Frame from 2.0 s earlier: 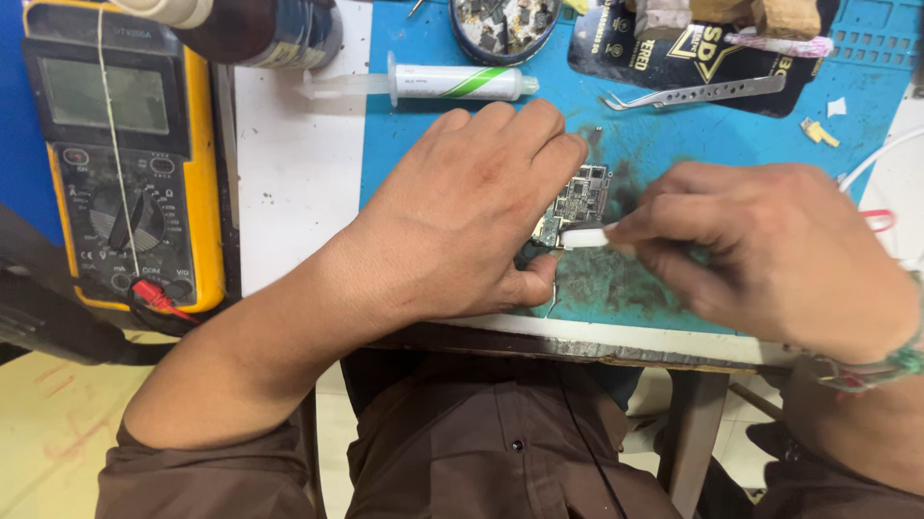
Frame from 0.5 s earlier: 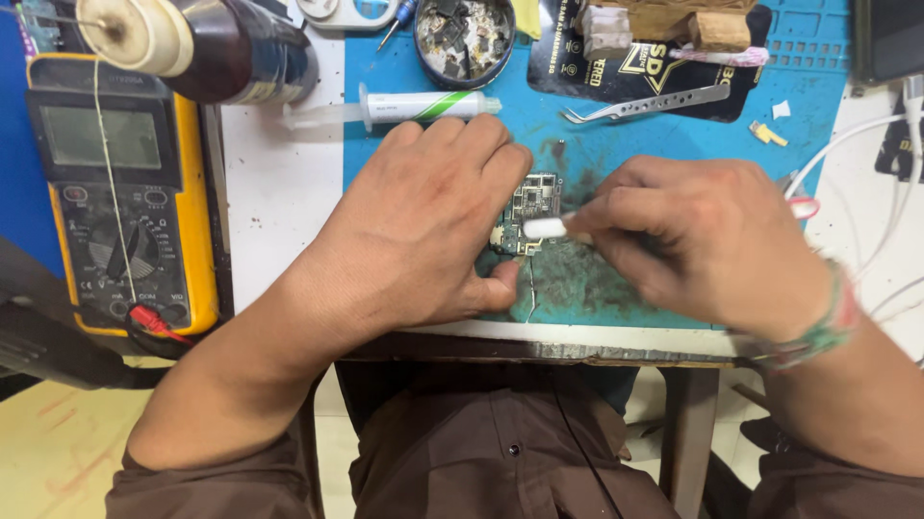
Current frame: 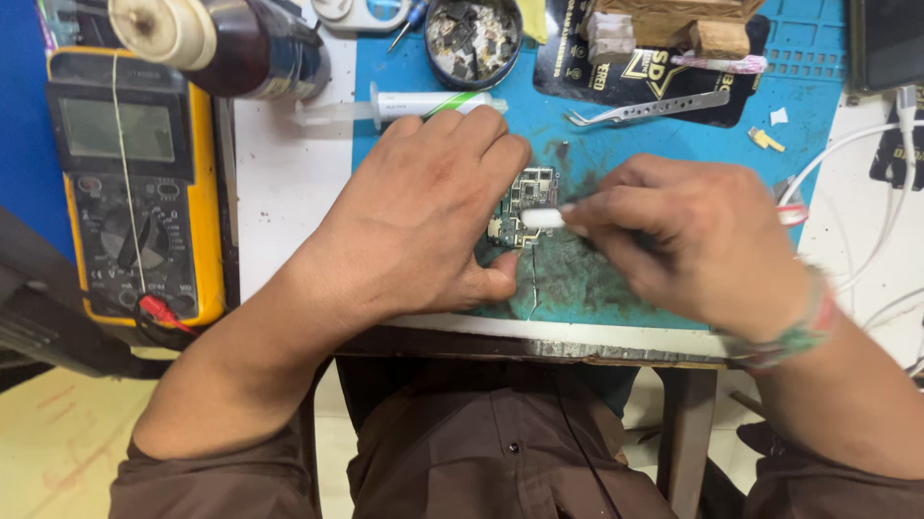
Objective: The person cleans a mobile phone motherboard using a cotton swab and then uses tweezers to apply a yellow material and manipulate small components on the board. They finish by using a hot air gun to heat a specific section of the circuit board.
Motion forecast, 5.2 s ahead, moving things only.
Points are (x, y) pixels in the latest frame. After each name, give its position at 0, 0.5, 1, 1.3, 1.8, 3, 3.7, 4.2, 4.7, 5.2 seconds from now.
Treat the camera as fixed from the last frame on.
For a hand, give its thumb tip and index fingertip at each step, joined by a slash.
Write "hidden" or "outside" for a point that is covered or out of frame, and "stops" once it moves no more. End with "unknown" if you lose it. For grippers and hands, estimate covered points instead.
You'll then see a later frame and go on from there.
white and red toothbrush: (664, 216) (682, 215) (671, 208) (660, 207) (666, 211) outside (680, 220) (671, 221) (680, 213) (683, 218)
phone motherboard: (525, 206) (525, 209) (527, 214) (520, 203) (525, 208) (535, 231) (531, 216) (526, 222) (532, 214) (534, 214)
left hand: (507, 255)/(501, 174) (503, 260)/(499, 175) (508, 262)/(506, 173) (503, 259)/(497, 169) (510, 265)/(505, 172) (520, 280)/(518, 186) (513, 273)/(515, 176) stops
right hand: (586, 232)/(570, 219) (616, 234)/(599, 221) (572, 238)/(578, 219) (561, 237)/(561, 220) (568, 243)/(572, 225) outside (587, 243)/(583, 222) (571, 235)/(571, 220) (576, 244)/(576, 230) (580, 245)/(584, 230)

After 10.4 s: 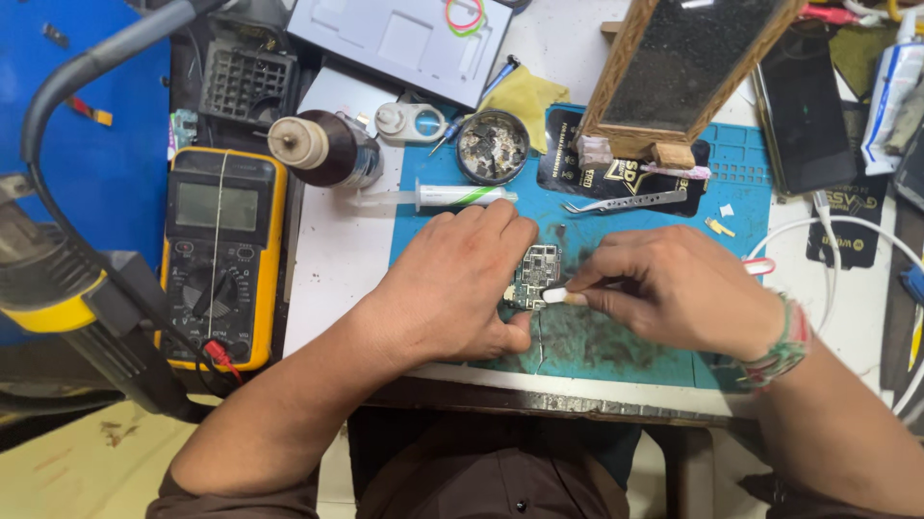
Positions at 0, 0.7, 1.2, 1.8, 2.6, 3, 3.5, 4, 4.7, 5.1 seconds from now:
white and red toothbrush: (657, 281) (620, 286) (625, 286) (629, 284) (652, 280) (627, 281) (627, 265) (649, 271) (648, 282) (654, 283)
right hand: (577, 308)/(568, 295) (557, 306)/(551, 296) (555, 305)/(547, 293) (559, 310)/(555, 297) (575, 309)/(572, 296) (557, 307)/(553, 296) (556, 274)/(552, 262) (581, 274)/(583, 263) (574, 306)/(573, 296) (575, 302)/(574, 293)

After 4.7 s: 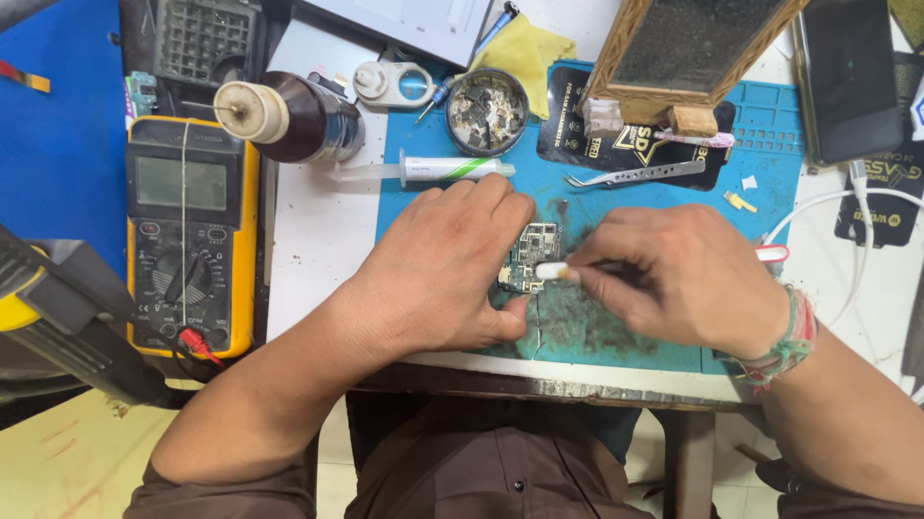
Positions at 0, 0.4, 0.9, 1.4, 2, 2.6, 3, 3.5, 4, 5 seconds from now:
white and red toothbrush: (661, 262) (667, 263) (665, 265) (699, 245) (654, 262) (639, 270) (637, 267) (628, 271) (675, 236) (652, 277)
right hand: (578, 289)/(578, 279) (579, 286)/(578, 275) (577, 286)/(580, 276) (609, 258)/(618, 249) (578, 282)/(572, 268) (561, 288)/(554, 274) (565, 285)/(563, 272) (547, 287)/(543, 276) (595, 233)/(609, 219) (574, 298)/(550, 282)

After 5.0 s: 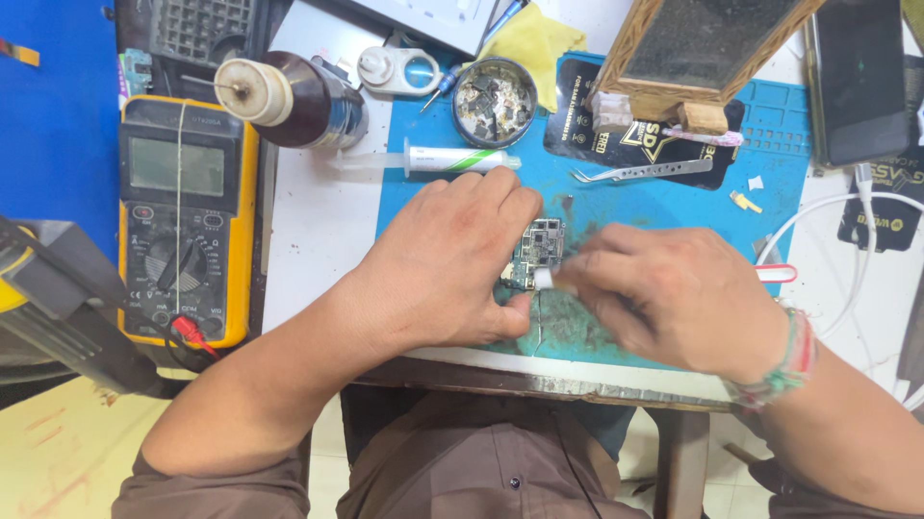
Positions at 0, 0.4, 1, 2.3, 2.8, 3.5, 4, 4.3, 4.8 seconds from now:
white and red toothbrush: (666, 277) (674, 280) (674, 278) (664, 275) (683, 279) (657, 273) (709, 266) (740, 218) (762, 202)
phone motherboard: (533, 254) (533, 255) (531, 257) (531, 259) (530, 258) (531, 258) (534, 259) (543, 252) (556, 247)
right hand: (584, 295)/(561, 278) (589, 306)/(564, 286) (592, 294)/(562, 273) (591, 296)/(558, 276) (597, 298)/(566, 281) (582, 295)/(554, 277) (626, 276)/(603, 259) (643, 204)/(649, 193) (670, 204)/(674, 184)

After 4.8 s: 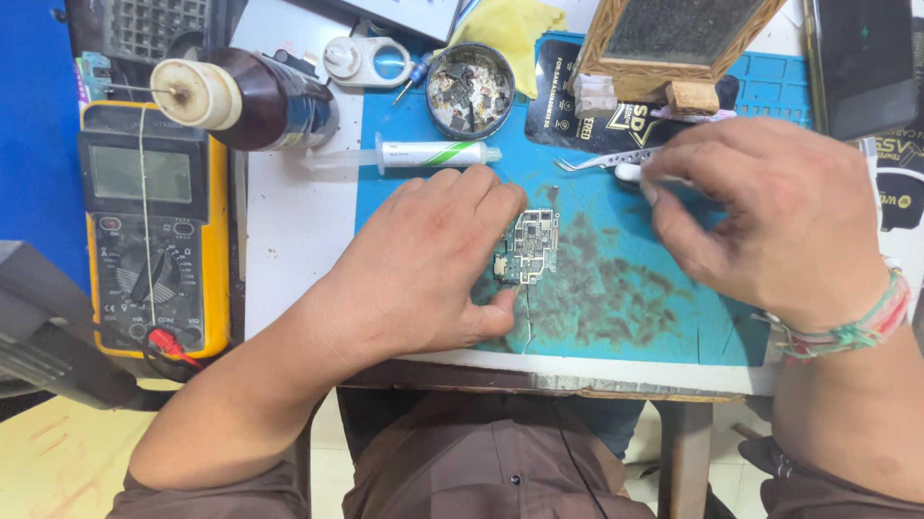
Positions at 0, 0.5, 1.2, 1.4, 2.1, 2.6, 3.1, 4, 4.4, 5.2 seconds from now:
white and red toothbrush: (744, 190) (719, 223) stops
curved metal tweezers: (628, 157) (634, 167) (602, 147) (581, 133) (612, 256) (624, 289) (637, 249) (640, 227) (621, 234) (621, 228)
yellow cleaning cloth: (510, 26) (510, 26) (510, 26) (510, 26) (523, 174) (519, 187) (534, 246) (545, 256) (540, 260) (532, 262)
phone motherboard: (527, 247) (527, 253) (520, 272) (520, 272) (520, 272) hidden hidden hidden hidden hidden
left hand: (508, 297)/(502, 219) (510, 299)/(509, 217) (531, 239)/(497, 124) (531, 240)/(496, 125) (552, 273)/(571, 238) (541, 277)/(575, 250) (546, 284)/(571, 243) (546, 269)/(578, 219) (542, 258)/(571, 221) (543, 227)/(563, 208)
right hand: (654, 192)/(657, 170) (651, 178)/(646, 153) (611, 168)/(623, 149) (590, 152)/(598, 135) (656, 260)/(673, 252) (625, 275)/(607, 275) (645, 251)/(654, 233) (619, 223)/(652, 188) (609, 238)/(614, 233) (606, 231)/(595, 212)

